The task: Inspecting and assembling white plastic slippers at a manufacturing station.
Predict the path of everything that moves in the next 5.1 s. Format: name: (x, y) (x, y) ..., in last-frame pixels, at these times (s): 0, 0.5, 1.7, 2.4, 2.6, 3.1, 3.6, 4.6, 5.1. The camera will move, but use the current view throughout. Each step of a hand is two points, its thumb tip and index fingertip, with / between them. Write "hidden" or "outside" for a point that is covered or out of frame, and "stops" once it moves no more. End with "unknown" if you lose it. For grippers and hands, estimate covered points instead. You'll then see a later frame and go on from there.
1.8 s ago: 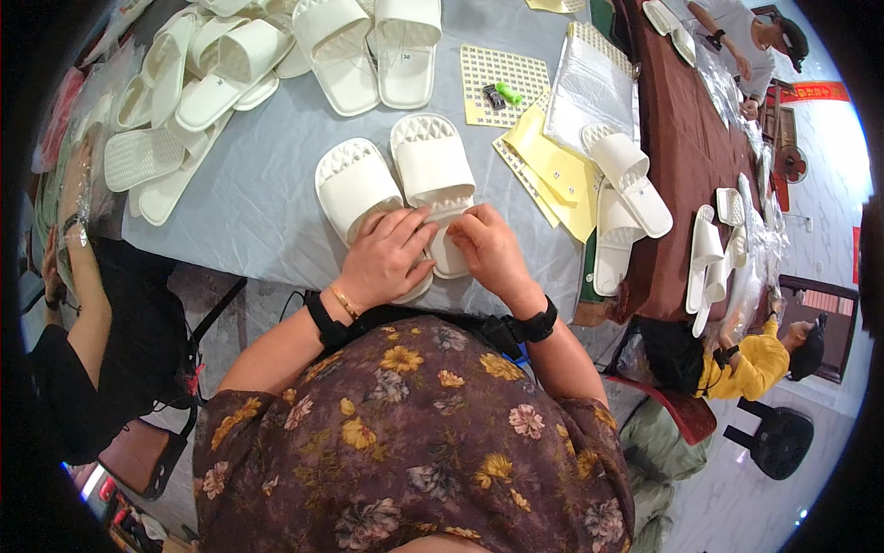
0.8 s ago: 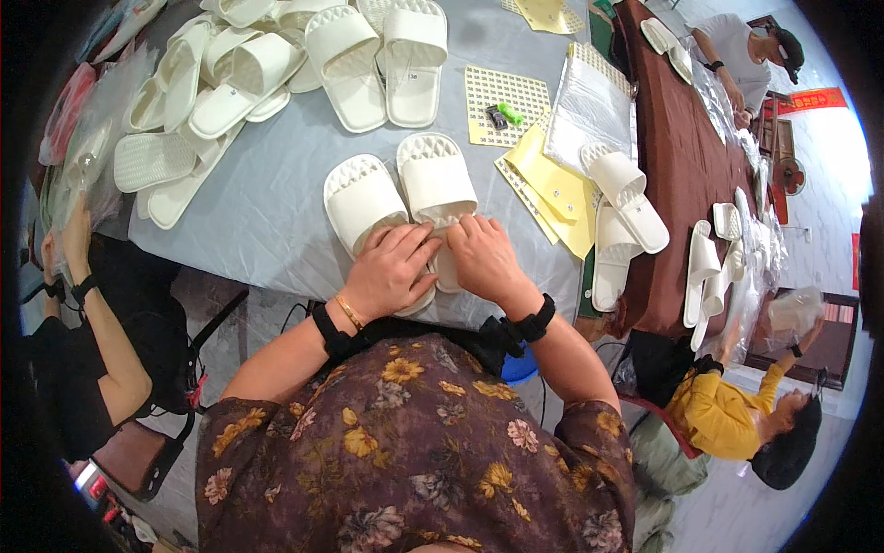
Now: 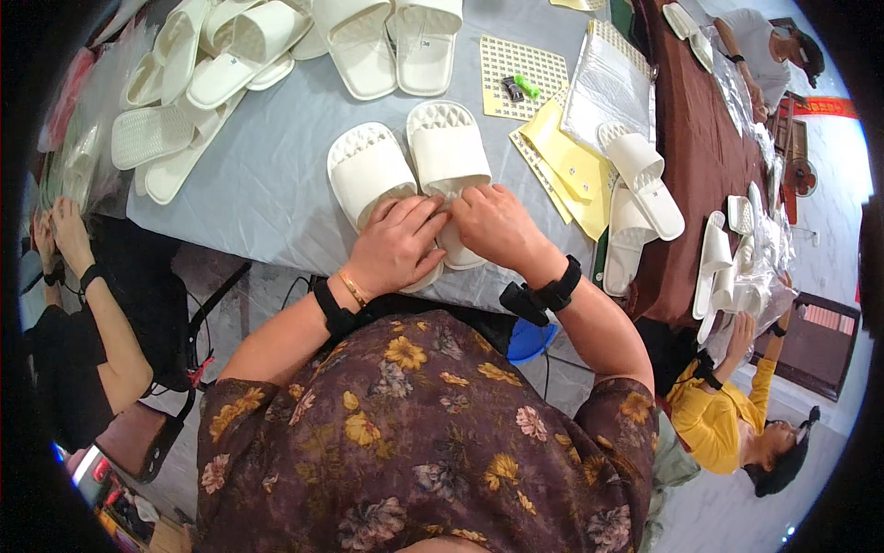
right hand: (465, 221)/(466, 219) (481, 230)/(482, 222) (586, 284)/(587, 283) (581, 282)/(585, 276) (583, 287)/(586, 276) (578, 302)/(580, 284) (585, 299)/(588, 302) (595, 285)/(595, 280) (542, 200)/(542, 199)

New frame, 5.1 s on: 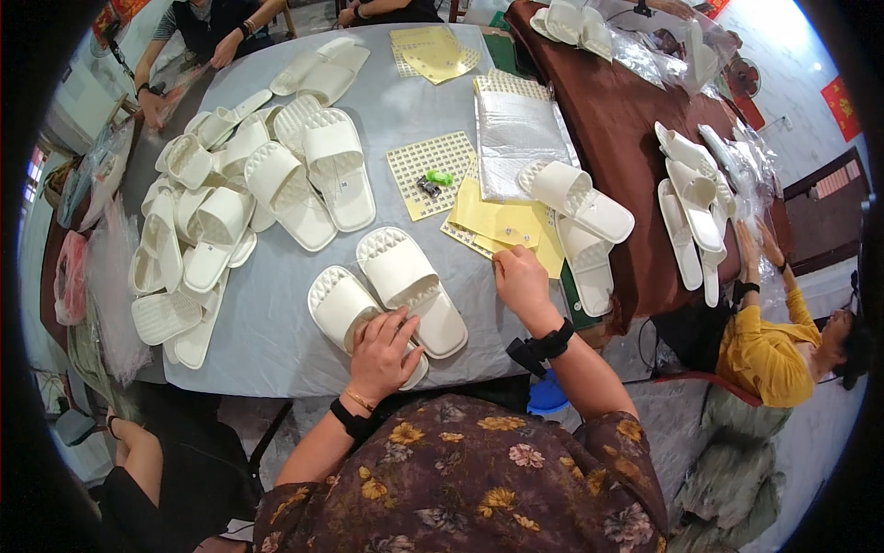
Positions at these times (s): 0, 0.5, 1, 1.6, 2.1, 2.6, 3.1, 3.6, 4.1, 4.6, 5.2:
yellow sheet of size stickers: (477, 239) (476, 248) (472, 250) (470, 262) stops
right hand: (497, 264)/(497, 263) (498, 278)/(497, 272) (496, 268)/(498, 269) (495, 261)/(498, 260) (489, 247)/(487, 245) (477, 239)/(474, 237) (478, 243)/(477, 239) (478, 243)/(477, 240) (480, 248)/(477, 242) (483, 251)/(481, 241) (452, 302)/(435, 300)

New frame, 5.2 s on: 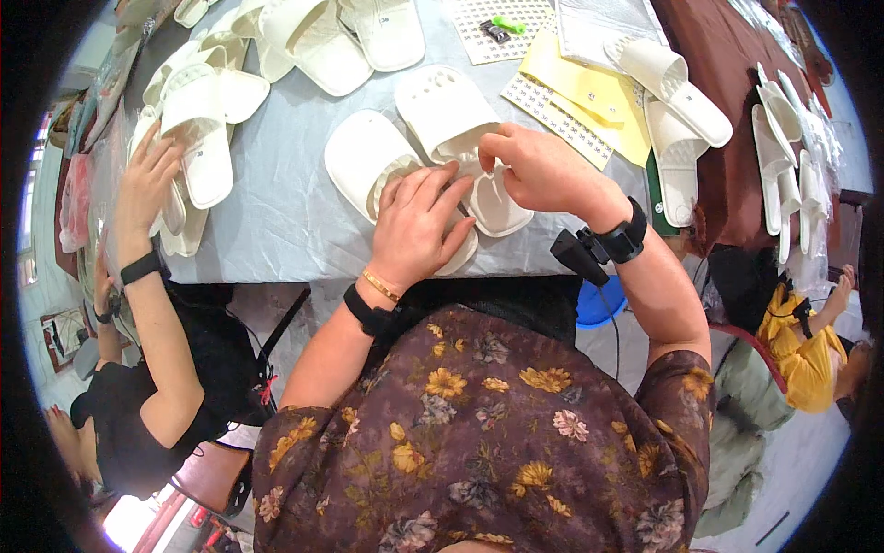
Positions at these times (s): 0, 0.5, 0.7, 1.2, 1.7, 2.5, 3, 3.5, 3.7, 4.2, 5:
white plastic slipper: (384, 177) (384, 177) (384, 177) (384, 177) (384, 160) (181, 55) stops
white plastic slipper: (461, 144) (461, 144) (461, 144) (461, 144) (455, 139) (209, 67) stops
white plastic slipper: hidden hidden hidden hidden hidden hidden hidden (772, 113) (772, 113) (769, 116) (647, 81)
white plastic slipper: hidden hidden hidden hidden hidden hidden hidden hidden hidden (772, 138) (674, 107)
left hand: (466, 221)/(466, 179) (469, 222)/(469, 180) (469, 223)/(467, 182) (452, 222)/(450, 185) (473, 191)/(430, 145) (240, 129)/(188, 106) (264, 162)/(206, 162) (181, 148)/(162, 142) (207, 137)/(192, 121) (272, 187)/(255, 162) (417, 255)/(423, 138)
right hand: (515, 169)/(493, 164) (500, 172)/(488, 162) (501, 169)/(494, 154) (534, 160)/(540, 153) (551, 183)/(555, 174) (548, 185)/(553, 179) (549, 182)/(553, 180) (559, 179)/(561, 171) (693, 186)/(697, 181) (768, 125)/(754, 124) (653, 278)/(647, 243)

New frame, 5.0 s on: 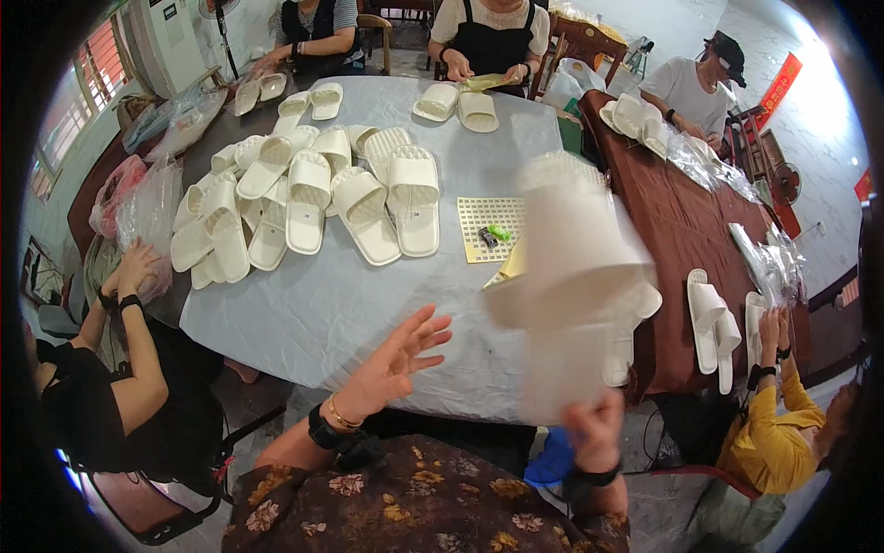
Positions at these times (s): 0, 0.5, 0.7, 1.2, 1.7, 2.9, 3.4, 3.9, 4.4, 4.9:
white plastic slipper: (569, 283) (351, 323) (336, 325) (367, 334) (402, 325) stops
white plastic slipper: (587, 297) (415, 319) (404, 315) (450, 323) (465, 326) stops
left hand: (416, 375)/(430, 310) (346, 349)/(346, 325) (336, 354)/(332, 330) (365, 359)/(363, 334) (407, 364)/(398, 332) (457, 383)/(458, 357) stops
right hand: (572, 411)/(571, 390) (457, 337)/(470, 320) (423, 314)/(438, 303) (478, 315)/(485, 321) (480, 357)/(479, 347) (473, 361)/(475, 355) (605, 353)/(608, 351) (600, 371)/(609, 368) (605, 367)/(610, 369) (555, 323)/(556, 320)

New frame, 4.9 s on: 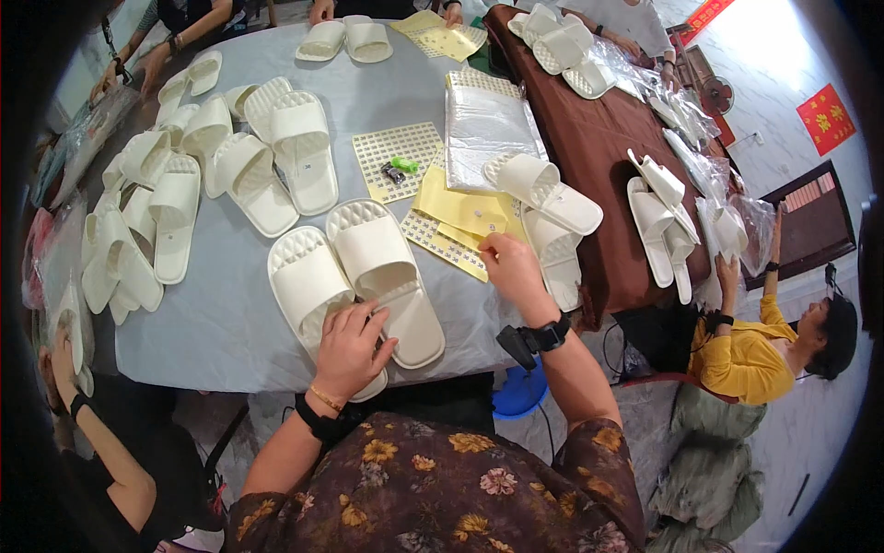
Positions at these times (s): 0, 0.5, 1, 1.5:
right hand: (484, 254)/(485, 250) (453, 243)/(453, 242) (397, 197)/(397, 195) (398, 196)/(399, 196)

